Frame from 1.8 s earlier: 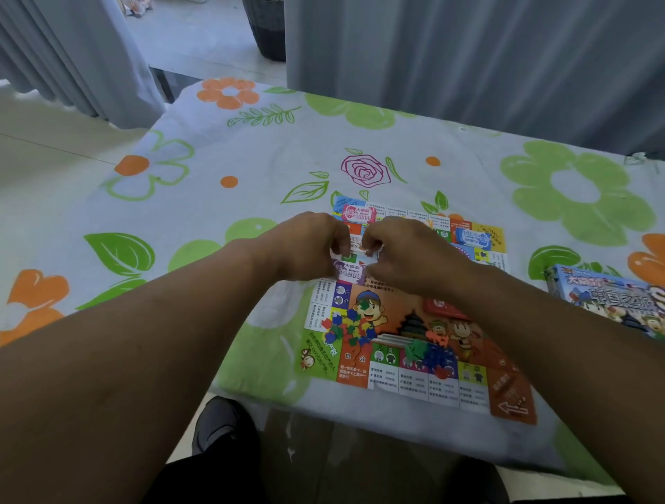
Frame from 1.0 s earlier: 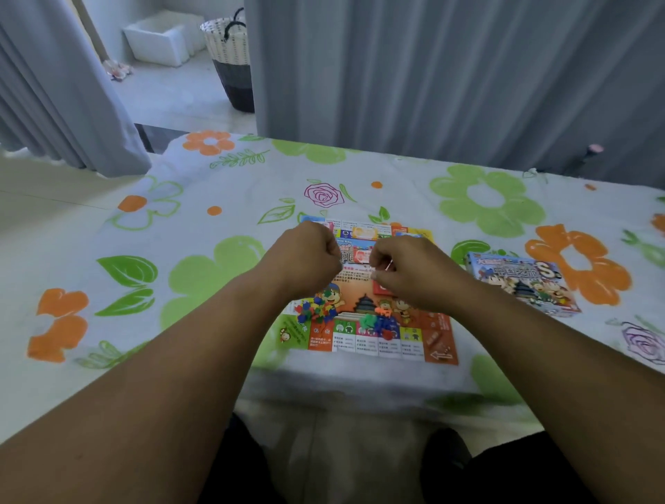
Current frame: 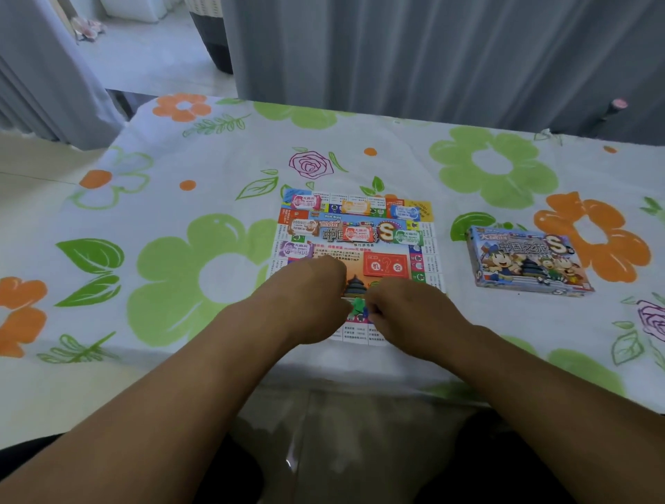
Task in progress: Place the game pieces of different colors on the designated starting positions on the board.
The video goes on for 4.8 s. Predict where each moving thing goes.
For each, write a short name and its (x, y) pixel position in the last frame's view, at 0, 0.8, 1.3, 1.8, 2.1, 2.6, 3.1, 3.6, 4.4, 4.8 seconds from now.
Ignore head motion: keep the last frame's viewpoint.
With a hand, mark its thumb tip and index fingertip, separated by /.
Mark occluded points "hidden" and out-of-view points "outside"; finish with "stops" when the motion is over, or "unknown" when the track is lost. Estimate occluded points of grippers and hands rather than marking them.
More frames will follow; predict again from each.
red game piece: hidden (419, 318) (428, 325) (430, 326) (427, 327) (427, 320) hidden hidden (430, 324) (430, 324)
blue game piece: (379, 310) (379, 310) (379, 310) (379, 310) (379, 310) (379, 310) (379, 308) (385, 295) (429, 272) (448, 313)
left hand: (348, 298)/(341, 285) (377, 324)/(363, 316) (361, 314)/(356, 307) (357, 305)/(364, 293) (352, 305)/(364, 289) (355, 305)/(363, 289) (351, 298)/(356, 284) (361, 284)/(362, 278) (426, 275)/(435, 245) (425, 273)/(425, 259)
right hand: (365, 306)/(375, 310) (424, 313)/(419, 312) (432, 310)/(430, 310) (434, 311)/(431, 312) (422, 313)/(424, 311) (420, 310)/(424, 300) (377, 305)/(367, 280) (389, 291)/(390, 283) (439, 277)/(429, 264) (454, 309)/(455, 309)

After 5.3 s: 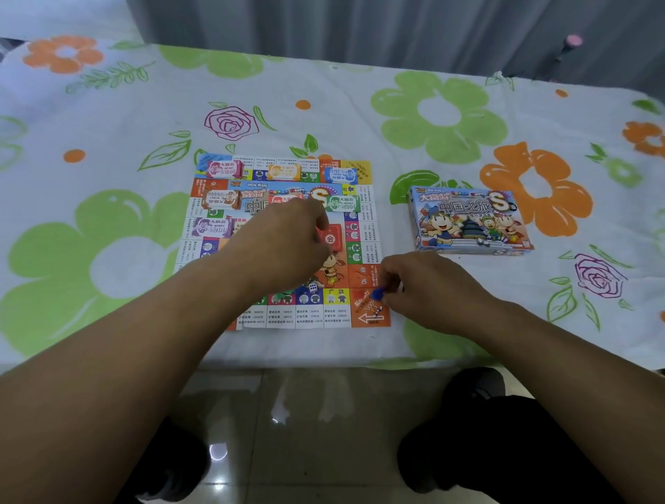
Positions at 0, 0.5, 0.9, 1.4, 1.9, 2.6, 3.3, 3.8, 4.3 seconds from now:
orange game piece: (304, 272) (304, 272) (301, 270) (301, 265) (331, 215) (370, 284) (367, 304) stops
left hand: (329, 239)/(329, 225) (280, 258)/(292, 244) (271, 283)/(275, 269) (278, 270)/(278, 259) (316, 216)/(322, 208) (332, 252)/(333, 253) (316, 245)/(315, 241) (299, 246)/(307, 236) (286, 283)/(288, 271)
right hand: (376, 293)/(381, 287) (351, 268)/(352, 261) (306, 267)/(307, 261) (301, 271)/(297, 260) (313, 234)/(318, 209) (370, 279)/(376, 280) (360, 298)/(362, 293) (363, 298)/(368, 292) (300, 278)/(299, 269)

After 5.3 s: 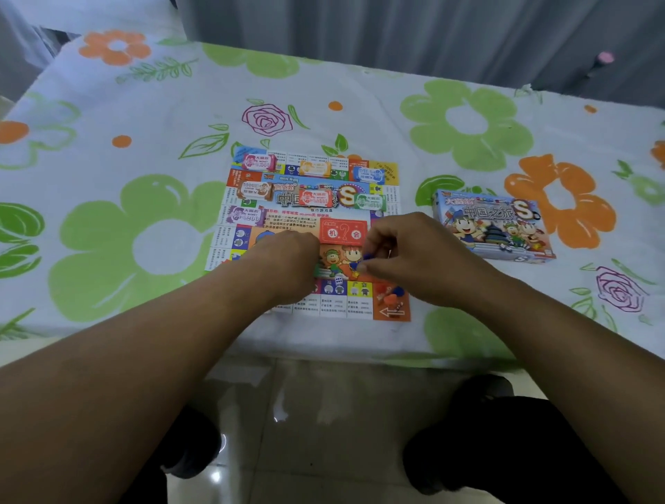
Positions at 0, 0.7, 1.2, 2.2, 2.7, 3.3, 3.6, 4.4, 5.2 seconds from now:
blue game piece: (368, 258) (384, 310) (383, 313) (385, 307) stops
green game piece: hidden hidden hidden (343, 250) (371, 245) (369, 238) (378, 242) (409, 309) (408, 309)
left hand: (314, 275)/(314, 257) (313, 275)/(318, 255) (315, 275)/(318, 254) (341, 258)/(337, 247) (356, 253)/(364, 247) (363, 261)/(362, 241) (371, 260)/(371, 249) (364, 248)/(362, 247) (363, 251)/(357, 252)
right hand: (357, 266)/(366, 260) (383, 303)/(385, 297) (378, 305)/(382, 297) (382, 255)/(376, 245) (374, 248)/(372, 239) (379, 242)/(372, 223) (386, 242)/(386, 238) (416, 301)/(414, 301) (410, 308)/(411, 300)

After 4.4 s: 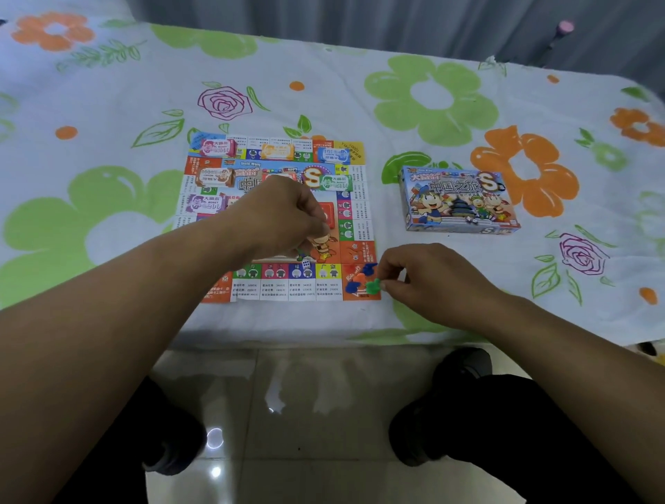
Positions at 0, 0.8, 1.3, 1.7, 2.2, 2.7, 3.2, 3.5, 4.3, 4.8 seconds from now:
small white die: (309, 265) (309, 265) (309, 265) (309, 265) (306, 263) (267, 221) (244, 201) (242, 202) (250, 202) hidden
left hand: (325, 228)/(323, 227) (324, 231)/(318, 232) (316, 229)/(313, 230) (254, 213)/(254, 216) (206, 203)/(215, 204) (177, 202)/(193, 208) (181, 201)/(183, 193) (176, 202)/(181, 191) (181, 201)/(186, 191) (176, 233)/(186, 219)
right hand: (382, 278)/(380, 278) (377, 285)/(377, 277) (372, 261)/(381, 254) (311, 260)/(307, 253) (299, 264)/(300, 254) (265, 224)/(263, 220) (252, 196)/(248, 200) (252, 196)/(246, 199) (256, 200)/(253, 199) (236, 231)/(225, 221)

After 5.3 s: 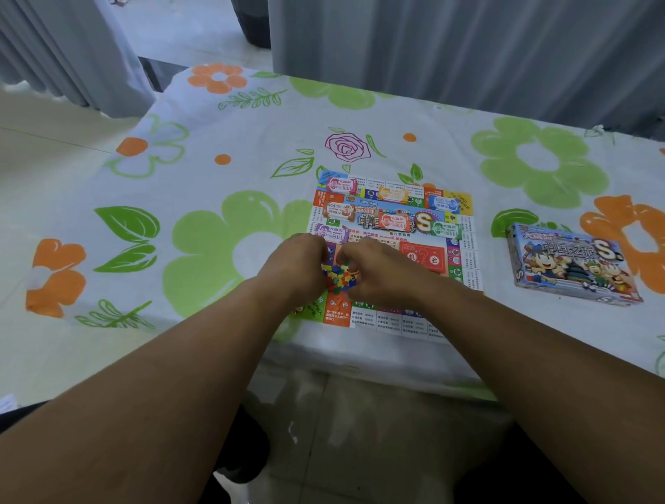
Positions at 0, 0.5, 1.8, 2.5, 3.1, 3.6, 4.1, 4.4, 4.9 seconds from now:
bunch of small multicolored tokens: (339, 276) (343, 273) (337, 265) (333, 267) (340, 255) (330, 260) (326, 263) hidden hidden
left hand: (326, 276)/(325, 258) (332, 281)/(334, 259) (330, 268)/(332, 263) (326, 263)/(333, 258) (342, 251)/(345, 249) (332, 249)/(339, 238) (329, 254)/(332, 247) (306, 251)/(306, 253) (309, 255)/(307, 257)
right hand: (344, 293)/(336, 259) (342, 293)/(340, 263) (334, 280)/(334, 268) (337, 271)/(341, 265) (347, 262)/(346, 259) (335, 249)/(339, 252) (344, 236)/(332, 238) (355, 274)/(342, 263) (339, 284)/(335, 265)

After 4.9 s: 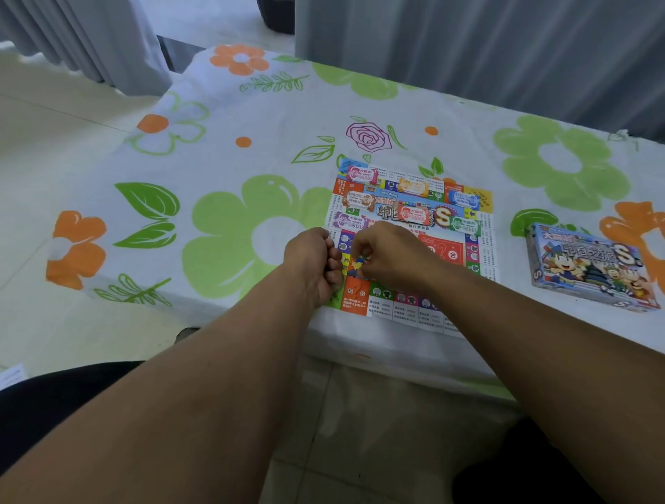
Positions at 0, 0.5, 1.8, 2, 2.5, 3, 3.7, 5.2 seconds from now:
left hand: (328, 242)/(328, 244) (328, 241)/(333, 245) (329, 240)/(337, 247) (329, 240)/(337, 248) (342, 238)/(358, 241) (327, 233)/(334, 244) (331, 236)/(337, 247) (332, 236)/(339, 249)
right hand: (357, 273)/(353, 254) (360, 274)/(350, 264) (366, 261)/(373, 253) (372, 258)/(374, 251) (360, 237)/(354, 235) (378, 256)/(374, 251) (359, 263)/(360, 259) (378, 240)/(368, 239)

